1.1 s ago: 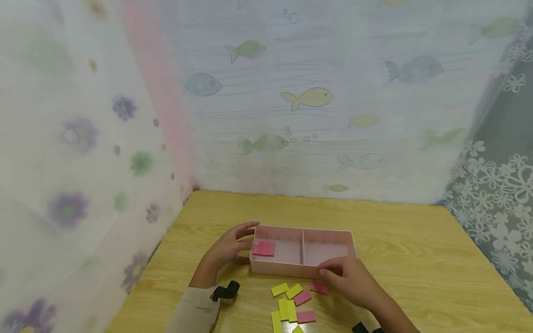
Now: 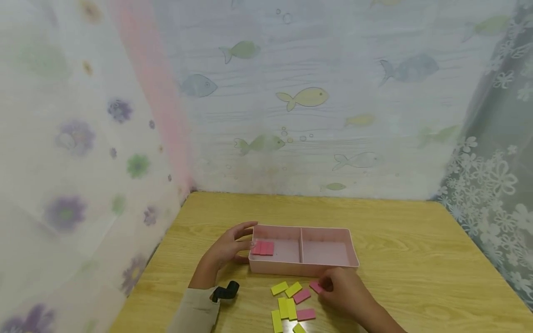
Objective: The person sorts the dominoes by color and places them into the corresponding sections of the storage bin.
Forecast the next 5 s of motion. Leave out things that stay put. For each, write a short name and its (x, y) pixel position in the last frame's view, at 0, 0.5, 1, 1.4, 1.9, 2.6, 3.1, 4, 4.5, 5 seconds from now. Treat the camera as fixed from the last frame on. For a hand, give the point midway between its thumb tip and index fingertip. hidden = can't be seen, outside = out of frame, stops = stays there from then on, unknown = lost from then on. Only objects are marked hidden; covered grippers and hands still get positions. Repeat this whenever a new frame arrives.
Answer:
pink domino: (317, 288) (321, 290) (325, 294) (326, 294) (326, 296) (321, 286) (317, 276) (309, 258) (301, 248) (293, 243)
right hand: (315, 291) (320, 293) (322, 297) (322, 298) (322, 295) (319, 283) (314, 271) (307, 254) (299, 244) (291, 240)

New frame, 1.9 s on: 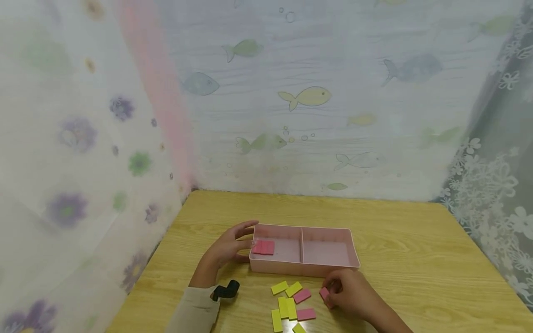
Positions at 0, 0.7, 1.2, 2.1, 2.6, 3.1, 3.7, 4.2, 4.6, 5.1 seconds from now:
pink domino: (326, 296) (321, 286) (317, 276) (309, 258) (302, 248) (294, 243) (288, 237) (284, 239) (282, 240) (278, 243)
right hand: (322, 295) (319, 283) (315, 271) (307, 253) (300, 244) (292, 240) (285, 234) (281, 236) (280, 240) (279, 243)

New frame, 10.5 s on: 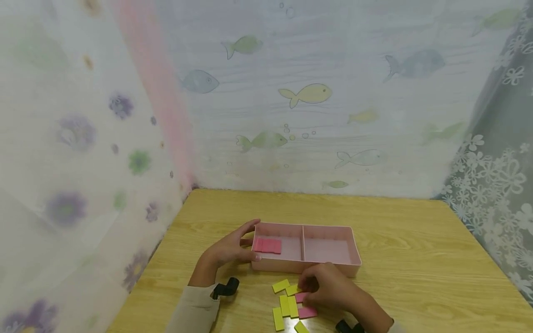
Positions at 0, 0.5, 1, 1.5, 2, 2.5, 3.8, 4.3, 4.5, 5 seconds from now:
pink domino: (302, 297) (302, 295) (304, 298) (305, 300) (305, 300) (305, 296) (304, 261) (300, 246) (297, 242) (295, 245)
left hand: (258, 236) (258, 236) (258, 236) (259, 239) (259, 239) (259, 239) (259, 239) (259, 239) (259, 239) (263, 251)
right hand: (300, 296) (297, 297) (302, 301) (305, 305) (305, 304) (303, 296) (303, 258) (298, 245) stops

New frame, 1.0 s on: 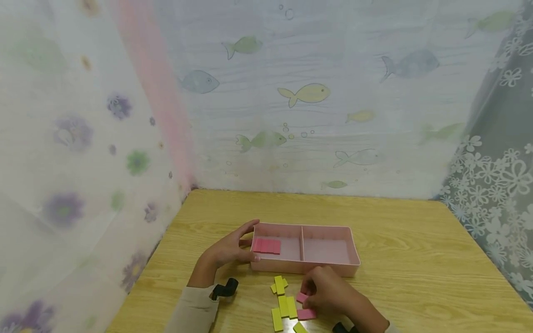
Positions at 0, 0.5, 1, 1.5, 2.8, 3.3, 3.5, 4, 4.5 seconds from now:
pink domino: (303, 299) (304, 301) (305, 301) (304, 296) (303, 262) (299, 246) (296, 243) stops
left hand: (257, 237) (258, 239) (258, 239) (258, 239) (258, 239) (258, 239) (258, 239) (262, 251) (262, 250)
right hand: (301, 302) (304, 305) (304, 304) (302, 296) (302, 259) (297, 245) (293, 242) (294, 246) (296, 248)

